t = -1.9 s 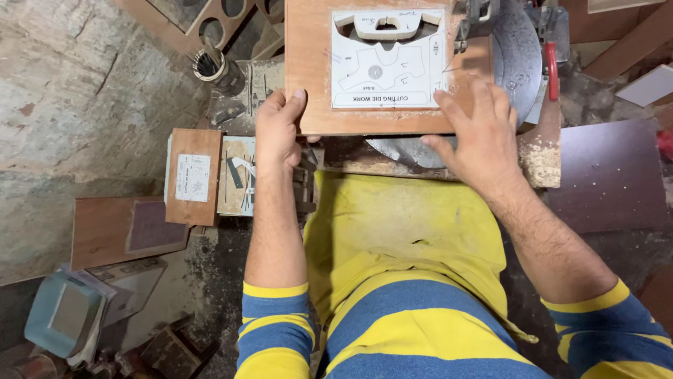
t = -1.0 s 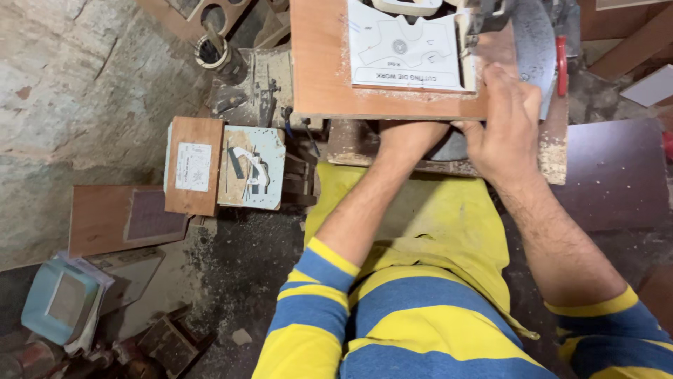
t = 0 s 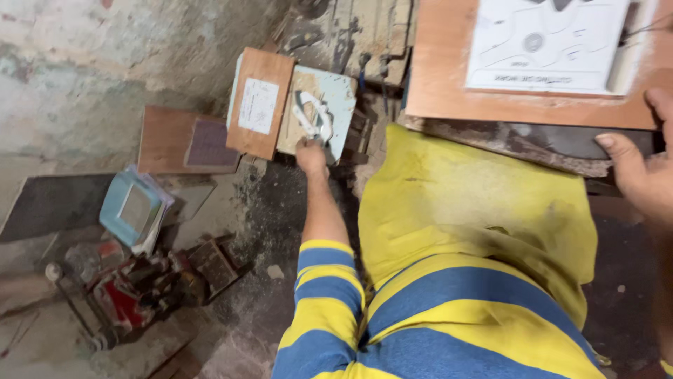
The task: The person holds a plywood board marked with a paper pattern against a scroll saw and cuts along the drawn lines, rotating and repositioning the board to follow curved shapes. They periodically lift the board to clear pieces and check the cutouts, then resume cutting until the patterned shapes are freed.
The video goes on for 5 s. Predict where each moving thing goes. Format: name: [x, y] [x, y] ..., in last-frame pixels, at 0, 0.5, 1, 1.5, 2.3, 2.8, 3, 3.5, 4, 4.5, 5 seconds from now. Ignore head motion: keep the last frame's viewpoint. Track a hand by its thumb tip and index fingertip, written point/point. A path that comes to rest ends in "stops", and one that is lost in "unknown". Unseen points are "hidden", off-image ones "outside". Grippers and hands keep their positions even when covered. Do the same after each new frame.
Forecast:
plywood board with paper pattern: [547, 44] [612, 57] [623, 52] [628, 50] [655, 49] [664, 61] [662, 65] [634, 64] [595, 53] [595, 53] [599, 42]
narrow white cut-out strip: [304, 122] [387, 169] stops
left hand: [319, 131]/[302, 125] [575, 130]/[572, 85] [615, 138]/[621, 86] [610, 129]/[626, 77] [603, 105]/[648, 54] [609, 100]/[655, 49] [606, 100]/[654, 50] [599, 112]/[631, 61] [601, 129]/[600, 80] [602, 125]/[600, 74] [608, 124]/[600, 72]
right hand: [606, 138]/[651, 97] outside outside outside [637, 147]/outside [635, 148]/outside [628, 149]/outside [634, 150]/outside [661, 147]/outside [665, 142]/outside outside

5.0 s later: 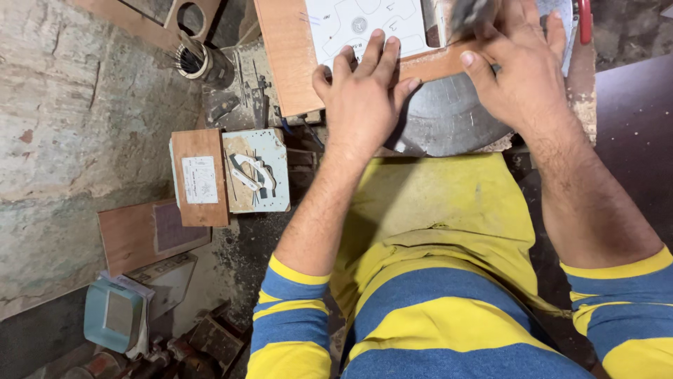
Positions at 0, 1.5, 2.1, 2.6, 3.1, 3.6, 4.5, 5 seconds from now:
plywood board with paper pattern: [374, 17] [398, 114] [398, 114] [383, 106] [381, 41] [429, 39] [414, 16] [415, 39]
left hand: [416, 83]/[391, 42] [355, 184]/[342, 170] [355, 181]/[342, 168] [326, 166]/[285, 149] [397, 108]/[368, 67] [387, 80]/[373, 37] [396, 96]/[374, 55] [386, 110]/[371, 67]
right hand: [464, 59]/[474, 30] [489, 32]/[480, 31] [479, 32]/[488, 22] [480, 45]/[482, 38] [452, 113]/[492, 77] [520, 106]/[519, 110] outside outside

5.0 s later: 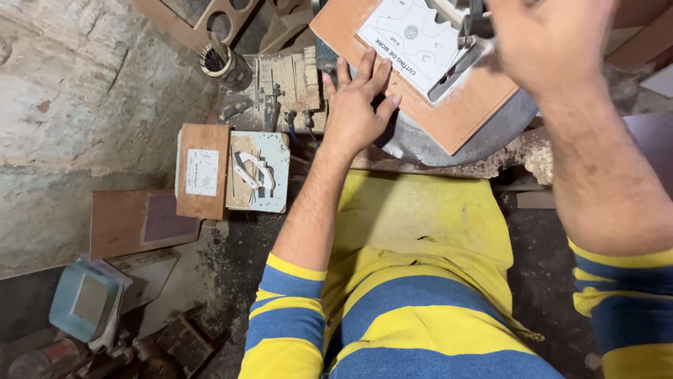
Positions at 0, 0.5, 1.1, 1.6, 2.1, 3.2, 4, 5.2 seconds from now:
plywood board with paper pattern: [429, 40] [420, 42] [406, 29] [403, 34] [405, 40] [460, 74] [473, 120] [463, 114]
left hand: [397, 100]/[389, 61] [418, 80]/[406, 44] [439, 74]/[431, 71] [441, 77]/[431, 75] [419, 77]/[413, 52] [378, 130]/[367, 89] [365, 147]/[364, 107] [363, 146]/[360, 107]
right hand: outside [463, 2]/[460, 3] [431, 36]/outside [436, 34]/outside outside [636, 96]/[542, 86] [600, 85]/[482, 65] [587, 88]/[476, 69]

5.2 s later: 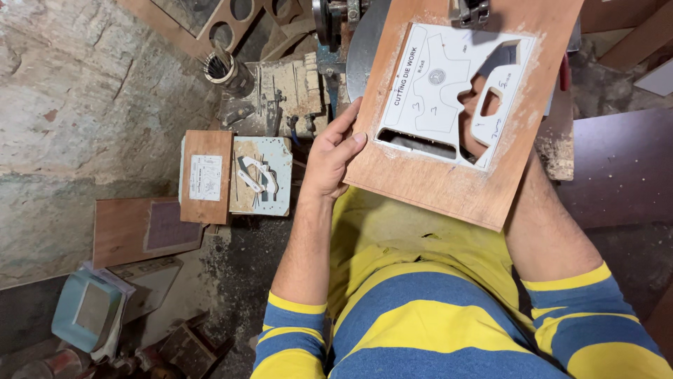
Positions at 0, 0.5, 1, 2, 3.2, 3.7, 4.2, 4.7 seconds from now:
plywood board with paper pattern: [456, 95] [464, 100] [454, 103] [448, 113] [424, 114] [435, 104] [448, 109] [460, 95]
left hand: [364, 137]/[361, 102] [368, 138]/[366, 105] [366, 139]/[363, 109] [450, 61]/[442, 30] [445, 62]/[447, 41] [425, 83]/[411, 39] [421, 84]/[409, 47] [425, 81]/[414, 44]
right hand: [572, 72]/[469, 59] [573, 64]/[470, 53] [574, 65]/[483, 66] outside [444, 64]/[463, 46] unknown

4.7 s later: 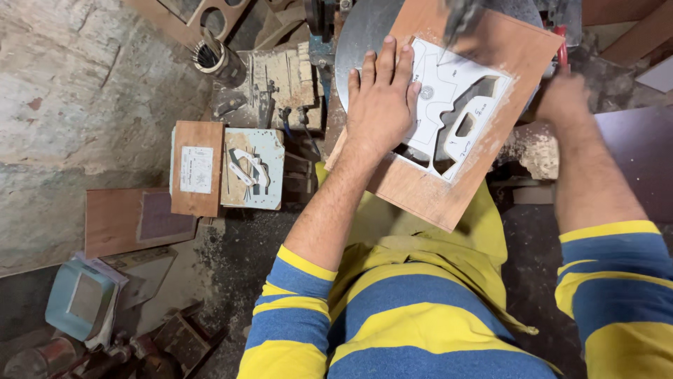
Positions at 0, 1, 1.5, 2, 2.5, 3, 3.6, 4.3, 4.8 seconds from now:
plywood board with paper pattern: [446, 107] [435, 89] [433, 90] [432, 85] [431, 87] [431, 83] [428, 77] [418, 75] [416, 69]
left hand: [414, 85]/[404, 46] [355, 128]/[342, 104] [355, 123]/[347, 105] [355, 119]/[347, 99] [357, 119]/[349, 99] [355, 105]/[347, 86] [350, 81]/[346, 62] [366, 141]/[326, 119] [352, 116]/[318, 87]
right hand: [532, 85]/[562, 57] [490, 48]/[492, 38] [492, 45]/[489, 35] [493, 46]/[488, 36] [497, 48]/[494, 41] [495, 45]/[495, 36] [493, 51]/[497, 45] [490, 59]/[487, 41] [485, 70]/[490, 42]

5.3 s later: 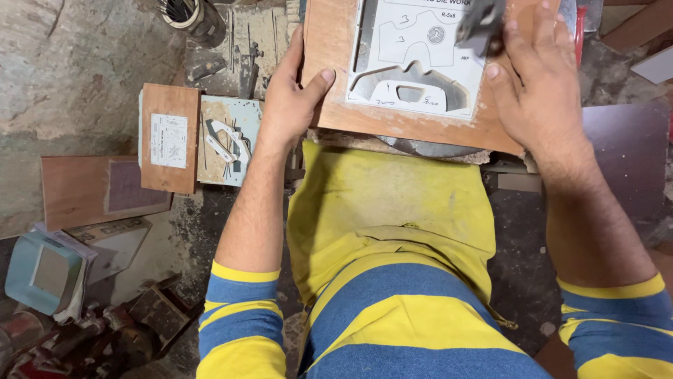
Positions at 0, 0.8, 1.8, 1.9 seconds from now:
plywood board with paper pattern: [421, 53] [423, 48] [418, 36] [417, 35]
left hand: [330, 74]/[303, 26] [332, 60]/[305, 14] [328, 49]/[303, 1] [327, 49]/[303, 1]

